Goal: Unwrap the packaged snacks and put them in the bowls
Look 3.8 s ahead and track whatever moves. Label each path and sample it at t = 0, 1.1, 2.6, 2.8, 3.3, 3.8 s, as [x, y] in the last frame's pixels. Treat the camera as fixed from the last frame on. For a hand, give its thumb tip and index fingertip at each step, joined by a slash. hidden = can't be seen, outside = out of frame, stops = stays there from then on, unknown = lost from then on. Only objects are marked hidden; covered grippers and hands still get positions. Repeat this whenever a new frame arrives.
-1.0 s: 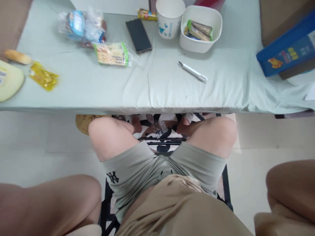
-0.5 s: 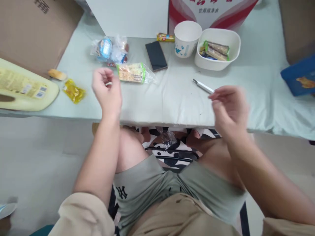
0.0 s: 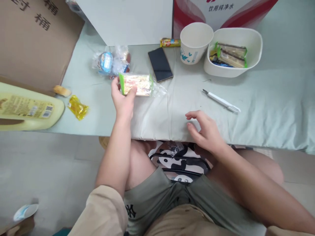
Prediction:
green-edged wafer snack packs: [136, 85] [205, 116] [186, 106] [175, 98] [204, 125] [204, 125]
clear plastic wrap: [141, 87] [200, 115] [180, 105] [168, 95] [198, 117] [185, 118]
white utility knife: [221, 101] [221, 101] [192, 113] [194, 118] [218, 107] [220, 108]
left hand: [138, 84]/[125, 77] [198, 113]/[205, 127] [186, 110]/[171, 99] [171, 99]/[158, 93] [181, 113]/[175, 106] [155, 92]/[151, 100]
right hand: [190, 124]/[186, 119] [213, 113]/[207, 113] [196, 123]/[196, 132] [199, 124]/[199, 134] [225, 117]/[223, 109] [213, 122]/[208, 114]

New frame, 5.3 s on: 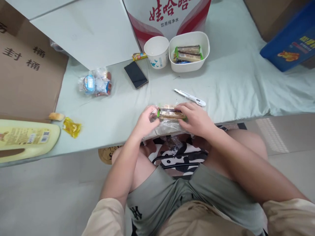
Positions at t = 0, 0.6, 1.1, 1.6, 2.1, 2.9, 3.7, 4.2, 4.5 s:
green-edged wafer snack packs: [172, 113] [180, 103] [193, 38] [199, 38] stops
clear plastic wrap: [171, 120] [170, 111] [164, 108] [159, 111] [154, 113] [165, 110] [164, 114] [172, 128] [173, 110]
left hand: [159, 120]/[156, 117] [147, 114]/[141, 106] [144, 113]/[138, 104] [141, 111]/[132, 101] [121, 106]/[118, 102] [140, 107]/[137, 107] [141, 109]/[136, 105] [157, 119]/[151, 107] [149, 112]/[152, 101]
right hand: [180, 119]/[173, 110] [184, 111]/[181, 102] [190, 56]/[201, 39] [173, 140]/[168, 117] [178, 122]/[176, 124] [191, 99]/[193, 92] [189, 118]/[182, 103] [176, 125]/[172, 112] [176, 110]/[178, 110]

